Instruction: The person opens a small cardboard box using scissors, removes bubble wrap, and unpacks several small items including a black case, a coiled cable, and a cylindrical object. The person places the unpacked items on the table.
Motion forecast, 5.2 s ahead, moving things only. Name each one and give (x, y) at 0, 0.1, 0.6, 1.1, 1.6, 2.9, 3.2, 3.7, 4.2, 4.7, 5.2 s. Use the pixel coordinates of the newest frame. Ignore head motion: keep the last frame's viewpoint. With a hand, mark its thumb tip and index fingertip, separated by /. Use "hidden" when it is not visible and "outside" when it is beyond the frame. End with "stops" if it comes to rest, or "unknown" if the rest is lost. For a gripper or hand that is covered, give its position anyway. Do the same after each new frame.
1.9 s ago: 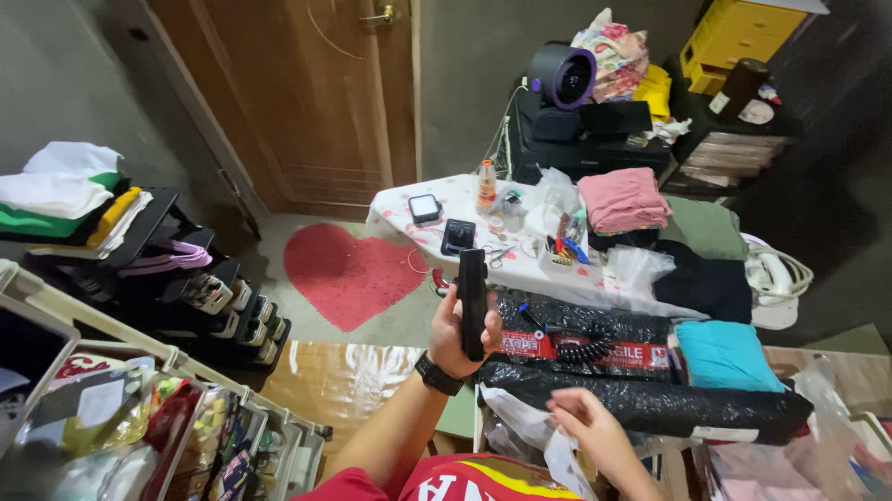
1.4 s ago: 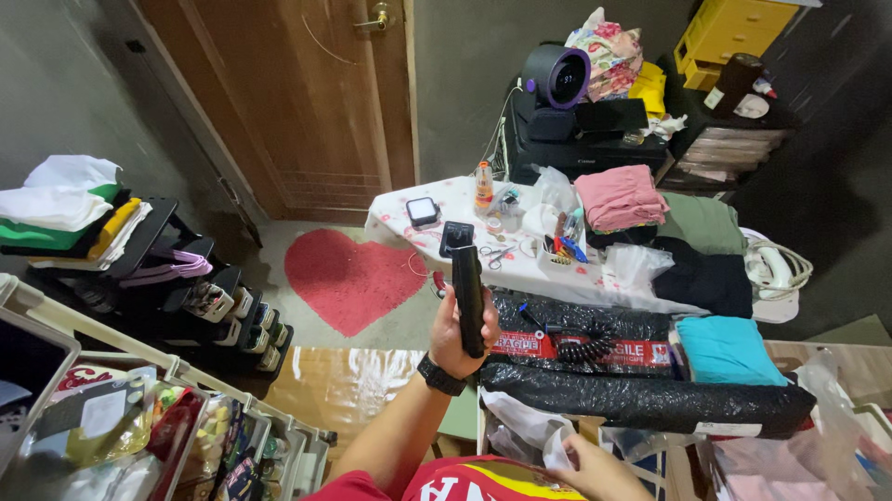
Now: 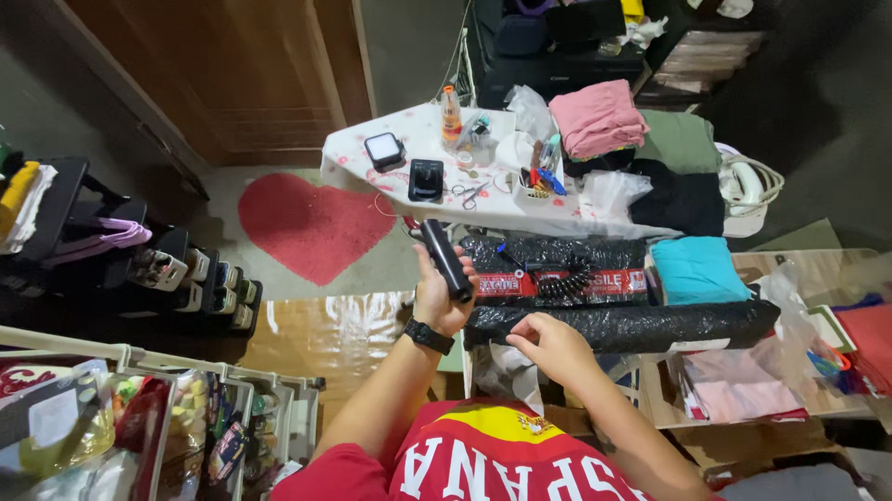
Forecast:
black cylindrical device: (446, 259) (437, 259) (422, 270) (430, 269) (447, 262) (558, 260) (557, 256) (559, 258) (545, 248) stops
black coiled cable: (557, 285) (557, 285) (557, 285) (566, 263) (549, 277) (581, 316) (581, 311) (582, 310) (571, 297) stops
small blue cap: (502, 250) (502, 250) (502, 250) (491, 244) (534, 254) (593, 276) (592, 275) (591, 274) (583, 264) stops
left hand: (415, 246)/(456, 251) (409, 246)/(445, 251) (410, 259)/(437, 265) (436, 262)/(448, 265) (459, 260)/(467, 259) (582, 287)/(577, 264) (582, 285)/(576, 259) (586, 288)/(576, 261) (572, 273)/(569, 255) stops
right hand: (511, 340)/(518, 336) (512, 340)/(521, 336) (537, 275)/(543, 265) (495, 255)/(500, 238) (535, 262)/(535, 241) (592, 284)/(591, 271) (599, 282)/(591, 268) (592, 279)/(595, 270) (593, 274)/(583, 253) (581, 274)/(583, 254) (579, 270)/(580, 254)

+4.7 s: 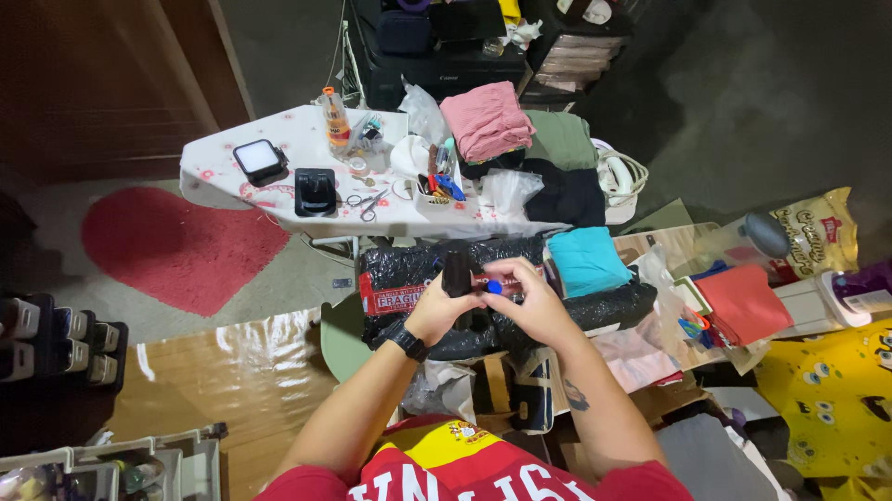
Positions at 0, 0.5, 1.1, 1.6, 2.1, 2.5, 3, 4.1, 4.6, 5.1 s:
black cylindrical device: (456, 270) (455, 271) (445, 282) (448, 287) (446, 290) (444, 292) (438, 291) (402, 292) stops
black coiled cable: (482, 319) (482, 320) (480, 313) (488, 326) (481, 316) (480, 315) (483, 313) (471, 301) (458, 302) (461, 307)
small blue cap: (493, 287) (493, 287) (504, 294) (513, 299) (509, 303) (509, 301) hidden hidden hidden hidden
left hand: (481, 297)/(479, 276) (482, 298)/(479, 277) (472, 296)/(465, 283) (476, 316)/(468, 294) (472, 306)/(462, 287) (469, 306)/(460, 288) (455, 289)/(461, 287) (414, 285)/(421, 297) stops
right hand: (490, 298)/(491, 277) (489, 296)/(489, 278) (509, 286)/(505, 283) (488, 305)/(490, 297) (518, 304)/(499, 282) (507, 307)/(487, 280) (478, 308)/(479, 290) (465, 331)/(456, 294) (454, 327)/(448, 290) (457, 317)/(461, 300)

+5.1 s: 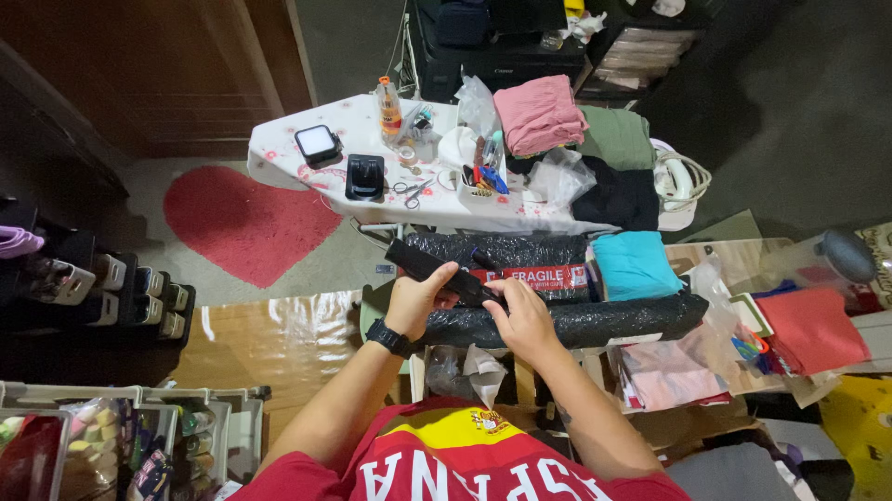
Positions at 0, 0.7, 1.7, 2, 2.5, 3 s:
black cylindrical device: (436, 273) (439, 273) (456, 263) (443, 262) (451, 264) (453, 239)
left hand: (450, 269)/(451, 278) (453, 270)/(454, 269) (461, 278)/(469, 260) (469, 273)/(472, 262) (469, 289)/(478, 267) (478, 255)/(477, 243)
right hand: (489, 304)/(493, 288) (490, 298)/(489, 282) (496, 295)/(497, 281) (491, 292)/(492, 281) (503, 283)/(489, 299) (505, 267)/(491, 275)

